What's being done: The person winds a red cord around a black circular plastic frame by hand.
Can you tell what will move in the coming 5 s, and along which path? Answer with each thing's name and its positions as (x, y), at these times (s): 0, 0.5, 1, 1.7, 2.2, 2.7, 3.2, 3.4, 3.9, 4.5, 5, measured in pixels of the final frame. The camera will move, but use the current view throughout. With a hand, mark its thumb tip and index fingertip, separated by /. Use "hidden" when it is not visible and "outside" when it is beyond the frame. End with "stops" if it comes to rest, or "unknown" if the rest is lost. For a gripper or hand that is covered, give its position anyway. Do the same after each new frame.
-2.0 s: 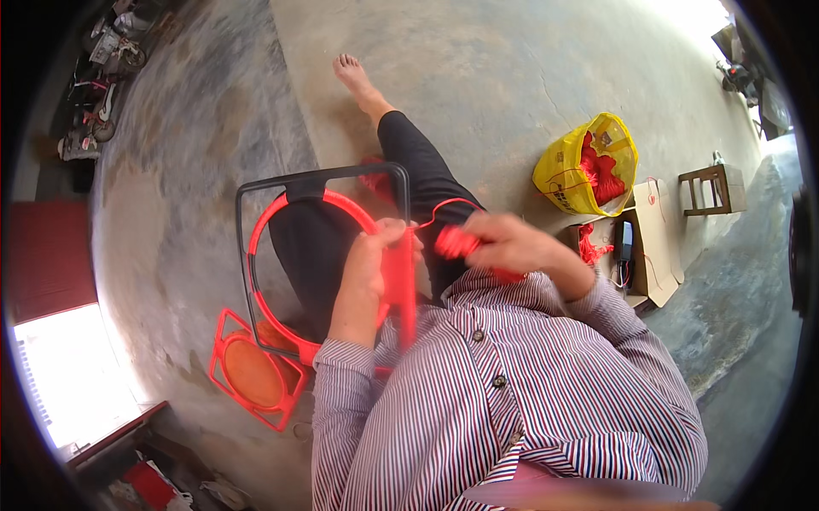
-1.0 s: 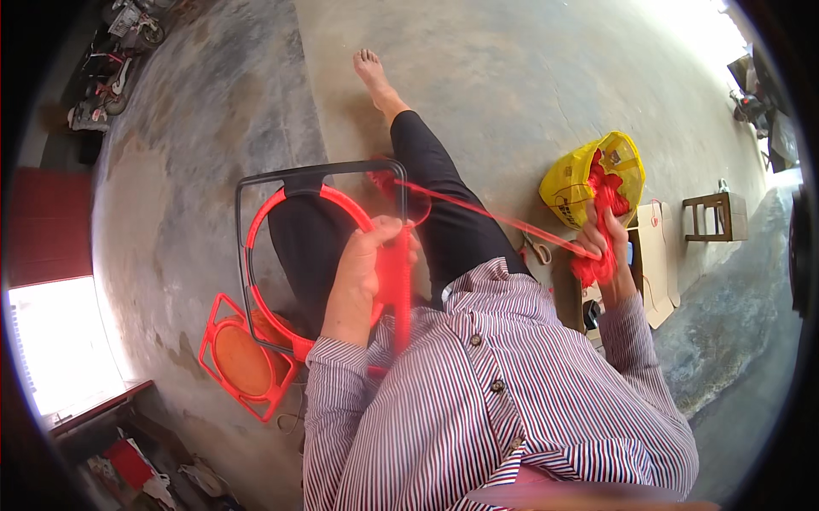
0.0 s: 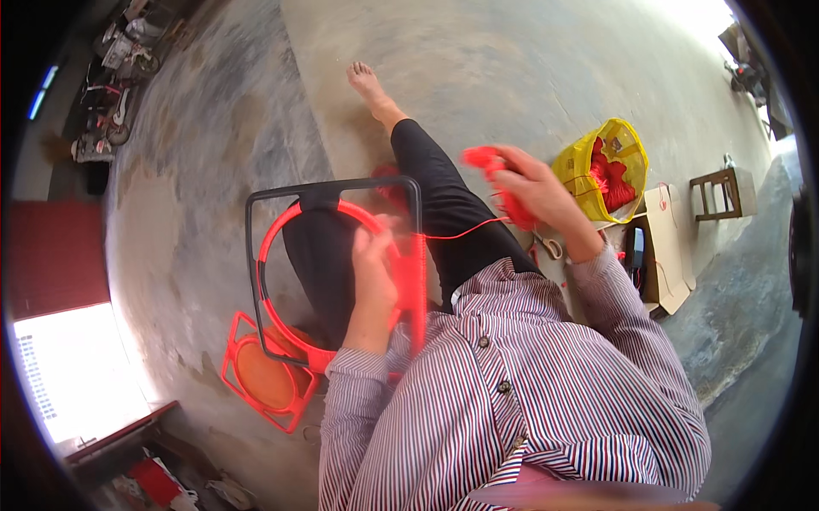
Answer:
black plastic frame with red-wrapped ring: (334, 277) (334, 276) (337, 275) (338, 274) (339, 277) (344, 275) (348, 268) (344, 270) (344, 273) (346, 270) (334, 277)
bundle of red cord: (504, 185) (406, 183) (490, 196) (461, 246) (486, 239) (534, 282) (475, 222) (439, 232) (448, 209) (546, 270) (526, 240)
left hand: (391, 232)/(389, 218) (380, 235)/(393, 209) (414, 231)/(420, 236) (418, 237)/(417, 236) (422, 246)/(421, 231) (434, 246)/(425, 238) (396, 222)/(426, 231) (399, 224)/(412, 220) (397, 227)/(405, 222) (428, 231)/(437, 238) (398, 227)/(409, 232)
right hand: (498, 171)/(487, 165) (419, 193)/(413, 160) (501, 176)/(494, 161) (433, 246)/(435, 248) (466, 246)/(467, 240) (523, 303)/(512, 292) (484, 231)/(473, 208) (445, 235)/(433, 204) (469, 202)/(458, 177) (542, 250)/(515, 243) (513, 234)/(491, 231)

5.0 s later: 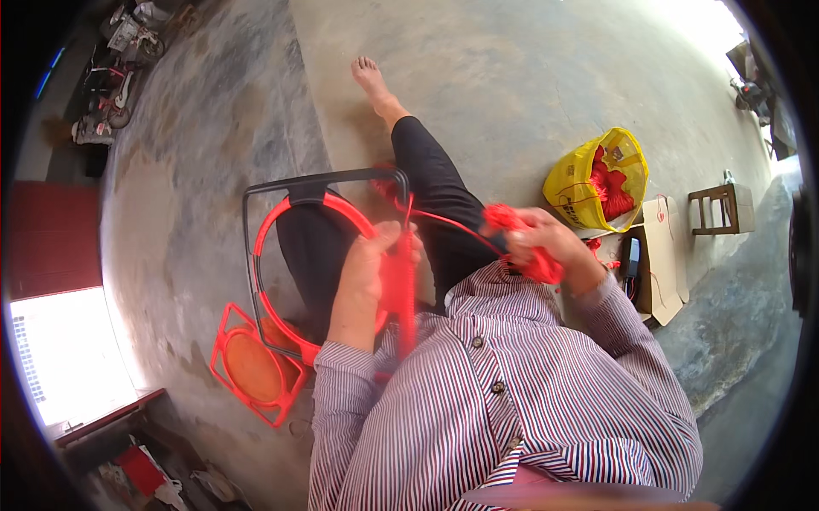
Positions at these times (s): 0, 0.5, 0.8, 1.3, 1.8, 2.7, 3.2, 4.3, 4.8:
bundle of red cord: (525, 243) (541, 214) (441, 214) (399, 200) (573, 310) (425, 203) (549, 228) (419, 195) (459, 202)
left hand: (397, 222)/(407, 228) (395, 229)/(398, 225) (383, 226)/(366, 193) (377, 219)/(401, 207) (416, 224)/(426, 230) (426, 228)/(429, 230) (402, 222)/(406, 225) (378, 221)/(373, 197) (399, 218)/(412, 215)
right hand: (512, 236)/(490, 231) (542, 190)/(527, 187) (417, 182)/(415, 180) (440, 230)/(443, 213) (592, 297)/(552, 287) (418, 208)/(402, 187) (547, 213)/(531, 207) (403, 198)/(400, 176) (477, 203)/(474, 193)

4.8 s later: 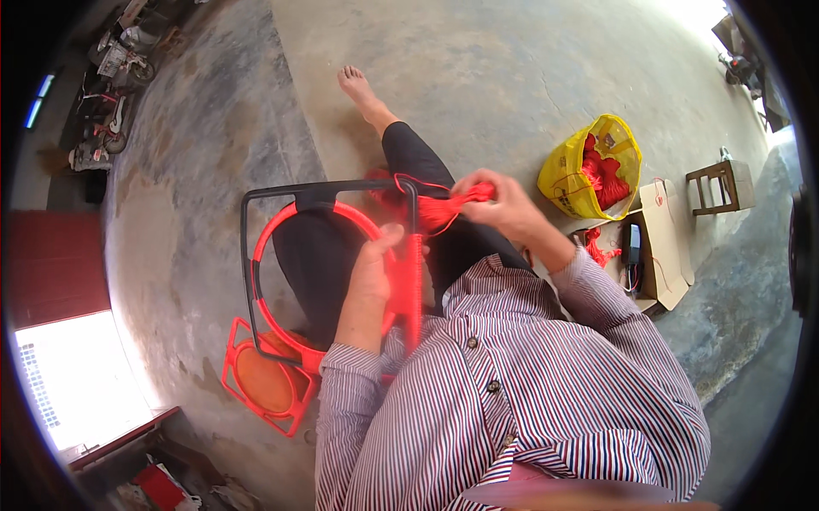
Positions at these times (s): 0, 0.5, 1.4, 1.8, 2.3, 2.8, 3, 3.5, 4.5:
bundle of red cord: (448, 206) (585, 197) (533, 207) (413, 216) (506, 229) (568, 249) (510, 203) (403, 194) (646, 232)
left hand: (391, 226)/(404, 221) (412, 232)/(421, 234) (399, 232)/(403, 234) (414, 236)/(417, 236) (392, 232)/(397, 232) (389, 227)/(397, 225) (388, 225)/(390, 215) (367, 227)/(385, 207) (401, 221)/(408, 222)
right hand: (465, 204)/(462, 195) (575, 166)/(577, 157) (532, 200)/(519, 176) (414, 222)/(394, 185) (511, 217)/(492, 203) (562, 223)/(557, 227) (509, 184)/(493, 179) (439, 154)/(435, 154) (656, 207)/(641, 206)

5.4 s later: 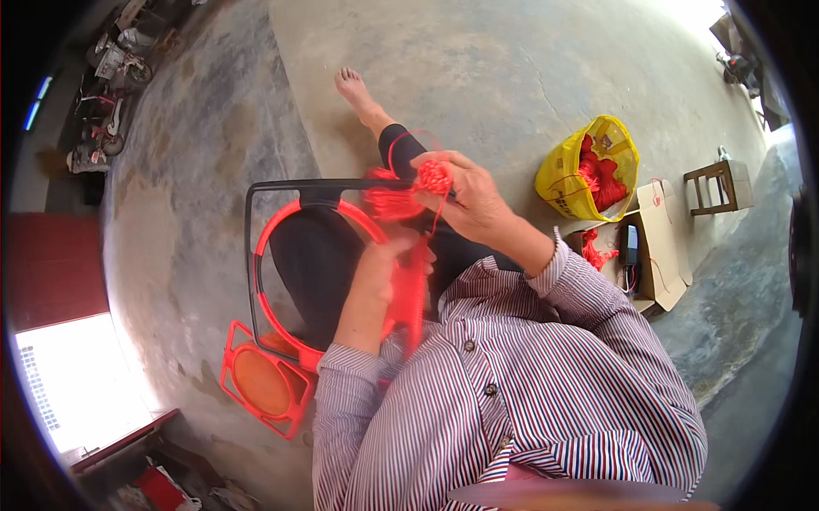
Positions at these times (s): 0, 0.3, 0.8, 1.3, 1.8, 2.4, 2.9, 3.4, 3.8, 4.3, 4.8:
black plastic frame with red-wrapped ring: (333, 275) (318, 288) (320, 284) (323, 283) (326, 281) (322, 282) (335, 279) (323, 280) stops
bundle of red cord: (409, 193) (540, 223) (520, 216) (396, 207) (464, 198) (714, 246) (414, 217) (480, 237) (603, 217) (466, 245) (415, 176)
left hand: (411, 234)/(412, 235) (374, 234)/(383, 232) (382, 230)/(391, 221) (352, 236)/(369, 210) (385, 227)/(400, 225) (394, 226)/(401, 228) (412, 235)/(412, 238) (387, 230)/(395, 231) (384, 232)/(393, 234) (393, 231)/(400, 230) (372, 230)/(368, 215)
right hand: (422, 203)/(420, 180) (549, 205)/(535, 204) (531, 189)/(513, 191) (408, 172)/(411, 177) (476, 196)/(467, 185) (719, 209)/(706, 214) (418, 221)/(406, 195) (487, 226)/(484, 209) (601, 187)/(603, 196) (452, 264)/(451, 261) (431, 190)/(426, 174)

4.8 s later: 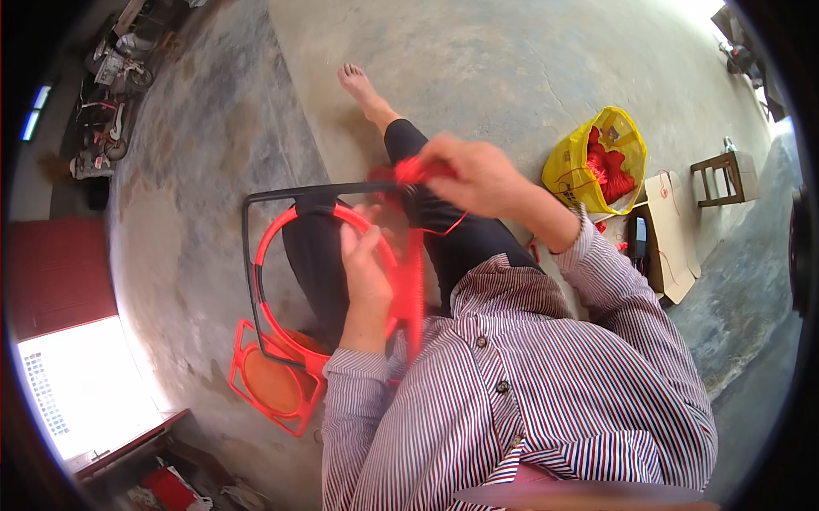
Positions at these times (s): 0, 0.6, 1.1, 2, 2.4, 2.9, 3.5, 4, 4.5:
bundle of red cord: (422, 171) (399, 201) (616, 178) (482, 258) (413, 203) (540, 212) (577, 257) (415, 199) (405, 201)
left hand: (380, 227)/(376, 211) (374, 226)/(401, 213) (413, 233)/(419, 222) (400, 223)/(412, 226) (404, 223)/(419, 224) (406, 228)/(406, 231) (401, 219)/(403, 220) (380, 219)/(368, 200) (382, 222)/(403, 206)
right hand: (439, 185)/(433, 169) (448, 204)/(444, 193) (606, 148)/(604, 151) (482, 246)/(468, 231) (404, 214)/(389, 195) (536, 186)/(527, 191) (562, 246)/(560, 243) (430, 196)/(416, 178) (446, 204)/(446, 198)

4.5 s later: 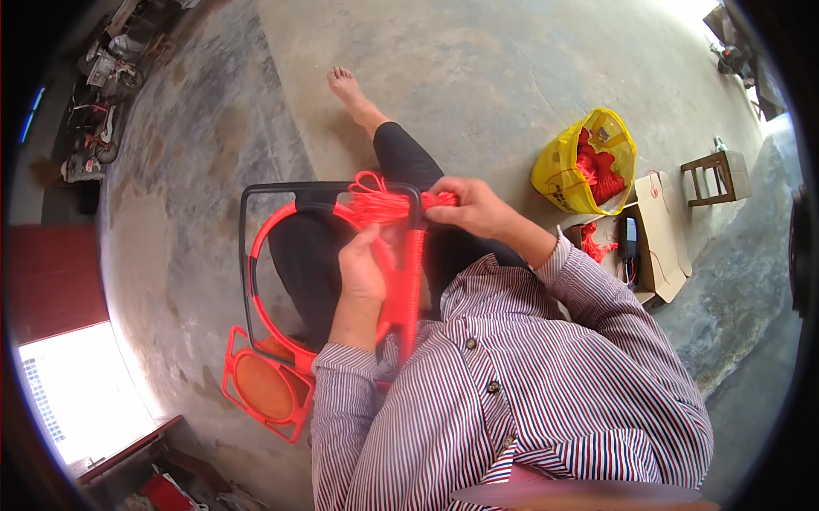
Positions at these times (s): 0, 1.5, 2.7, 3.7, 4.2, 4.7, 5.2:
bundle of red cord: (394, 204) (493, 227) (418, 200) (561, 237) (439, 248) (468, 241) (397, 207)
left hand: (371, 226)/(392, 209) (413, 241)/(413, 223) (392, 219)/(420, 226) (376, 223)/(394, 224) (371, 218)/(397, 219) (377, 218)/(402, 215) (361, 220)/(358, 198)
right hand: (435, 207)/(435, 201) (480, 226)/(477, 216) (405, 205)/(397, 188) (547, 221)/(552, 223) (418, 255)/(423, 257) (457, 238)/(446, 233) (409, 211)/(391, 194)

